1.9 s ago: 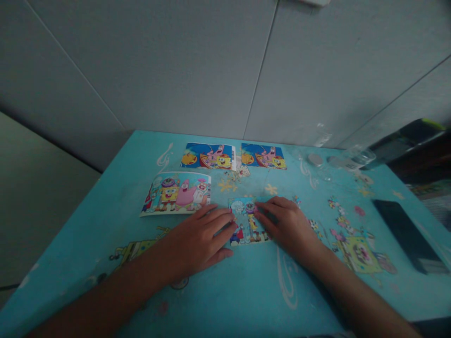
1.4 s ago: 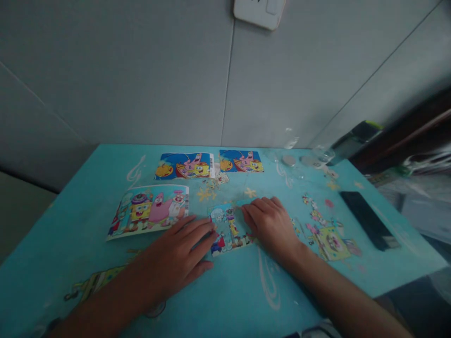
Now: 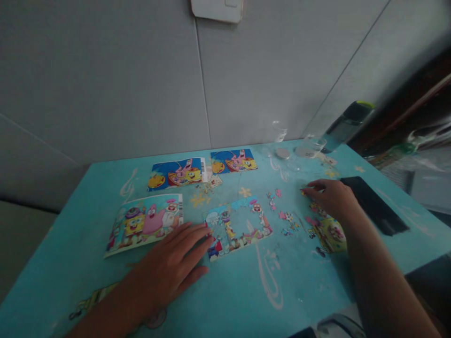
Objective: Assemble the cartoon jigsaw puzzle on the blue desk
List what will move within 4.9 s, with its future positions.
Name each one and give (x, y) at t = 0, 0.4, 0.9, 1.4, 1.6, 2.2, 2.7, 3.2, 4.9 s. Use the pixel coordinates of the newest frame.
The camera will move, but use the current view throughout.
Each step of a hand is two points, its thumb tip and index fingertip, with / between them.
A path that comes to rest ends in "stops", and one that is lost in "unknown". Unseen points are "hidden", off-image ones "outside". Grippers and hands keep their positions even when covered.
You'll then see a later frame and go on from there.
right hand: (305, 189)/(308, 188) (306, 189)/(309, 189) (306, 189)/(307, 187) (302, 187)/(304, 186) (306, 183)/(306, 180) (297, 189)/(296, 185) (307, 175)/(300, 179) (341, 160)/(321, 166) (336, 215)/(333, 210)

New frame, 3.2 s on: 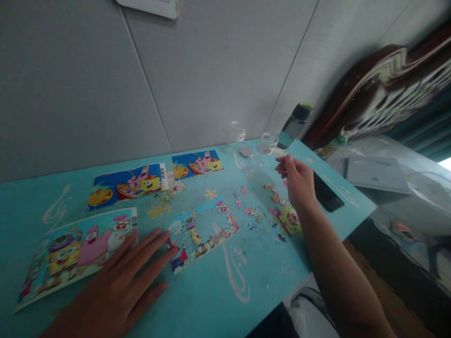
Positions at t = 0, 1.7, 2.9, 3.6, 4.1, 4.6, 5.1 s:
small yellow patterned jigsaw piece: hidden (291, 200) (215, 206) (206, 220) (206, 220) (202, 229) (203, 228)
right hand: (289, 155)/(276, 161) (293, 203)/(291, 199) (216, 210)/(211, 208) (206, 224)/(204, 220) (207, 224)/(203, 220) (202, 233)/(197, 230) (203, 232)/(196, 230)

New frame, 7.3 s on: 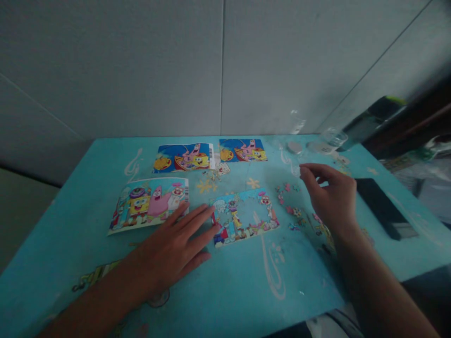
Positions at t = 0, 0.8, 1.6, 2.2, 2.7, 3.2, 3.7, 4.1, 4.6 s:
small multicolored jigsaw piece: hidden (293, 208) (282, 197) (248, 208) hidden hidden hidden hidden hidden
small blue patterned jigsaw piece: hidden hidden hidden hidden (316, 189) (306, 194) (307, 190) (280, 189) (245, 203)
right hand: (304, 170)/(300, 168) (296, 206)/(299, 206) (284, 199)/(284, 202) (256, 211)/(249, 210) (324, 173)/(320, 171) (308, 198)/(305, 196) (310, 192)/(304, 191) (283, 192)/(279, 189) (251, 202)/(245, 203)

